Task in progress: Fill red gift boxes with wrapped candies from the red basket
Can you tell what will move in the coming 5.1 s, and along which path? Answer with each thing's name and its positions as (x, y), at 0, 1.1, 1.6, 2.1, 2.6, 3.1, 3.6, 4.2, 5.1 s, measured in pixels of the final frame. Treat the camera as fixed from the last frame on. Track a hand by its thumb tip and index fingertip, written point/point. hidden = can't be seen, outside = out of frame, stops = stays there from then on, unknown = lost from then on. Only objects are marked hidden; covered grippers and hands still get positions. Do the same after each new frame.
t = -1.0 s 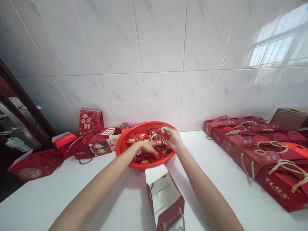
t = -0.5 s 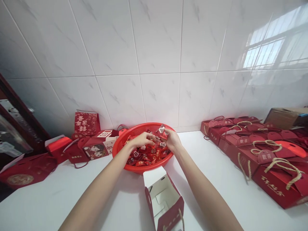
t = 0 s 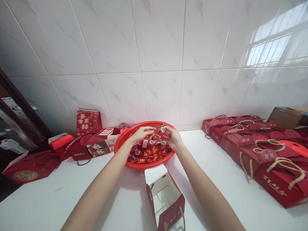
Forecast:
left hand: (156, 132)/(157, 130) (154, 149)/(159, 144) (151, 151)/(156, 143) (156, 133)/(154, 133) (153, 129)/(152, 131) (161, 149)/(166, 142) (154, 150)/(154, 149) (163, 147)/(166, 143) (158, 161)/(163, 159)

